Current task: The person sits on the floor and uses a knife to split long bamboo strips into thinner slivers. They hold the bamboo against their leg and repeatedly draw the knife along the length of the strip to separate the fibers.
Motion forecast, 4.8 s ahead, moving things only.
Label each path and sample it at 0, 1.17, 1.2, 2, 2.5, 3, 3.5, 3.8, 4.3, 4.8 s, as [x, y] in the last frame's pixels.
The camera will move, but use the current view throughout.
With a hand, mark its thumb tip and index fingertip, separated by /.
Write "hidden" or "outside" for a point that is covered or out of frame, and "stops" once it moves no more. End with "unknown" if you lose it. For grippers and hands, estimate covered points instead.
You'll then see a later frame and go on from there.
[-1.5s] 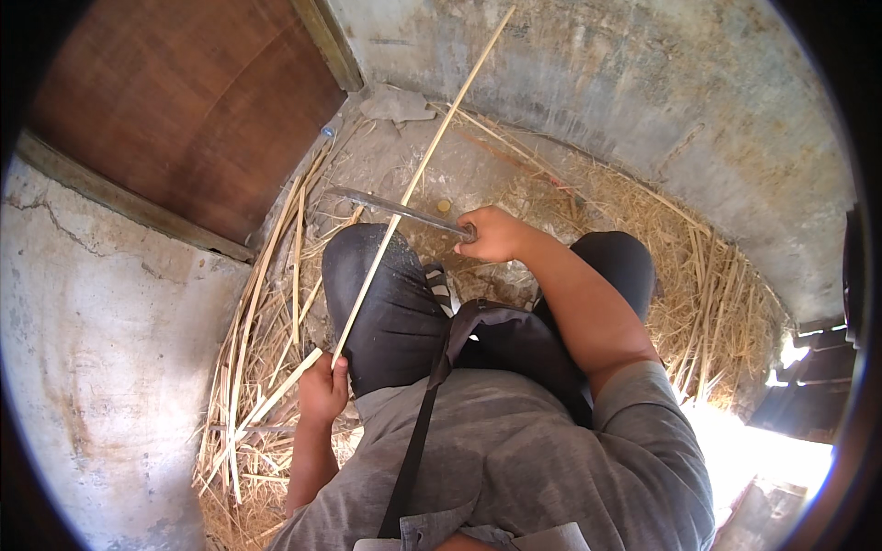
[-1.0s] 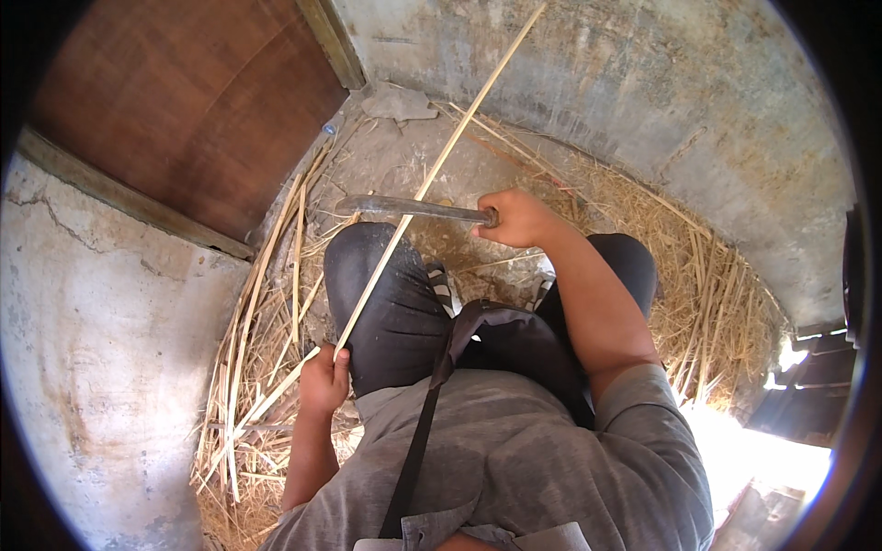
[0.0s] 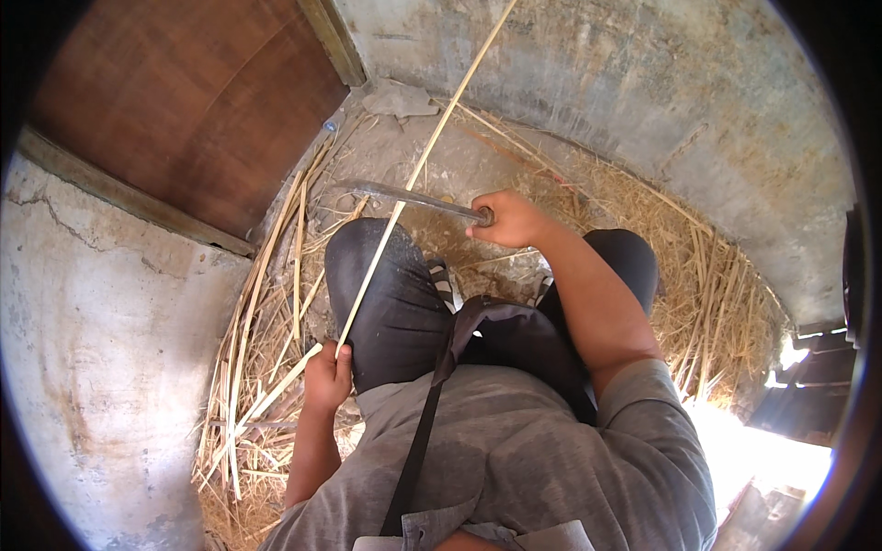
long thin bamboo strip: [419, 167] [411, 169] [414, 166] [425, 166] [413, 159] [412, 163] [412, 160] stops
long metal knife: [416, 198] [436, 174] [421, 194] [401, 240] [412, 200] [420, 198] [425, 196] [416, 202] stops
right hand: [469, 236]/[474, 215] [479, 216]/[488, 204] [473, 228]/[482, 214] [460, 249]/[464, 229] [463, 239]/[470, 218] [470, 236]/[478, 218] [469, 235]/[476, 214] [465, 240]/[471, 220] stops

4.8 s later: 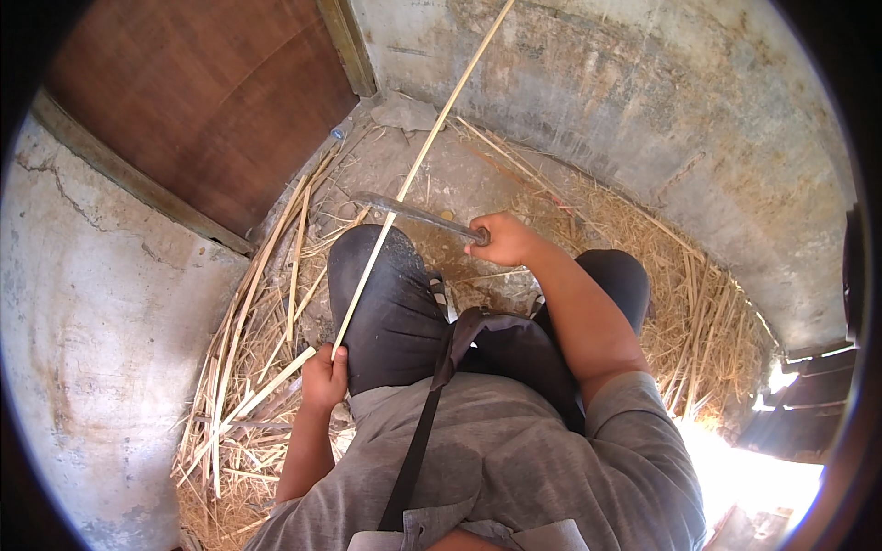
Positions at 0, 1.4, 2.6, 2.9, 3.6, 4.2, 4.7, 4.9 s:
long thin bamboo strip: [415, 168] [408, 177] [415, 181] [419, 190] [413, 187] [411, 188] [410, 177] [411, 180]
long metal knife: [423, 216] [427, 227] [436, 197] [406, 244] [407, 237] [398, 244] [438, 191] [400, 238]
right hand: [468, 253]/[474, 236] [478, 252]/[484, 238] [482, 239]/[487, 222] [468, 257]/[472, 241] [468, 254]/[471, 236] [462, 263]/[464, 246] [479, 238]/[485, 221] [462, 261]/[463, 245]

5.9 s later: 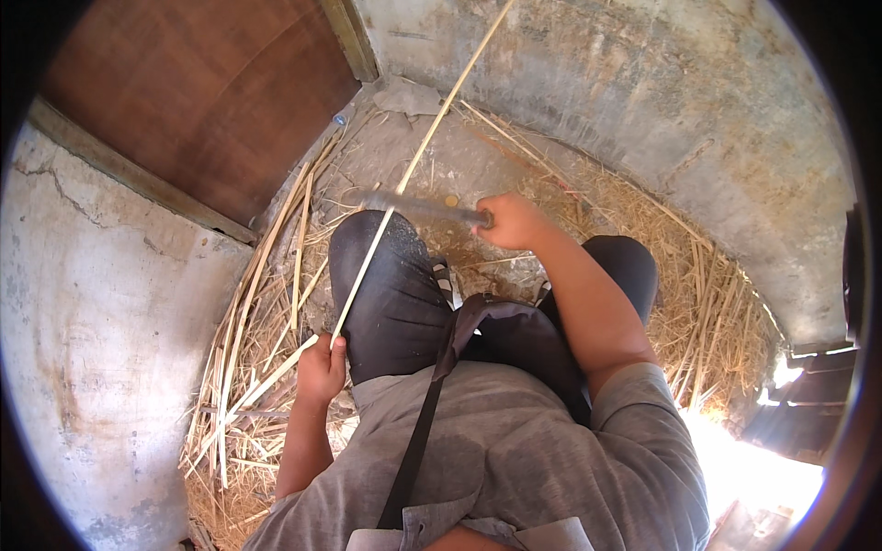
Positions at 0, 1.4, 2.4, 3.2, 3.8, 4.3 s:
long metal knife: [418, 207] [419, 196] [420, 197] [423, 199] [414, 217] [449, 174]
right hand: [476, 233]/[481, 216] [469, 236]/[474, 218] [467, 239]/[474, 221] [480, 237]/[482, 221] [474, 246]/[476, 226] [491, 221]/[497, 203]

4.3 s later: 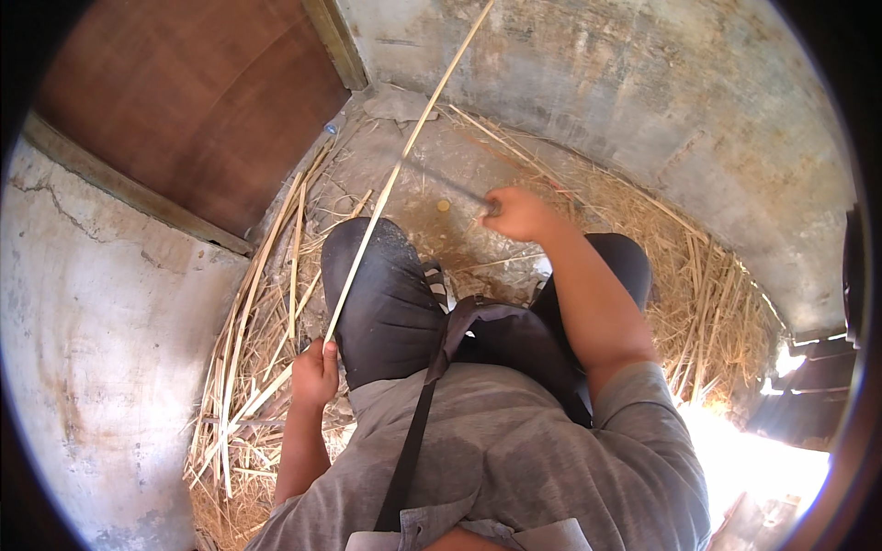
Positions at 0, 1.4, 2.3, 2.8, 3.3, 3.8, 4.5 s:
long metal knife: [438, 179] [444, 165] [397, 226] [423, 186] [440, 171] [455, 156] [458, 148]
right hand: [482, 223]/[488, 205] [475, 219]/[487, 201] [458, 253]/[459, 231] [472, 232]/[476, 212] [483, 220]/[491, 202] [484, 213]/[495, 196] [487, 208]/[499, 194]

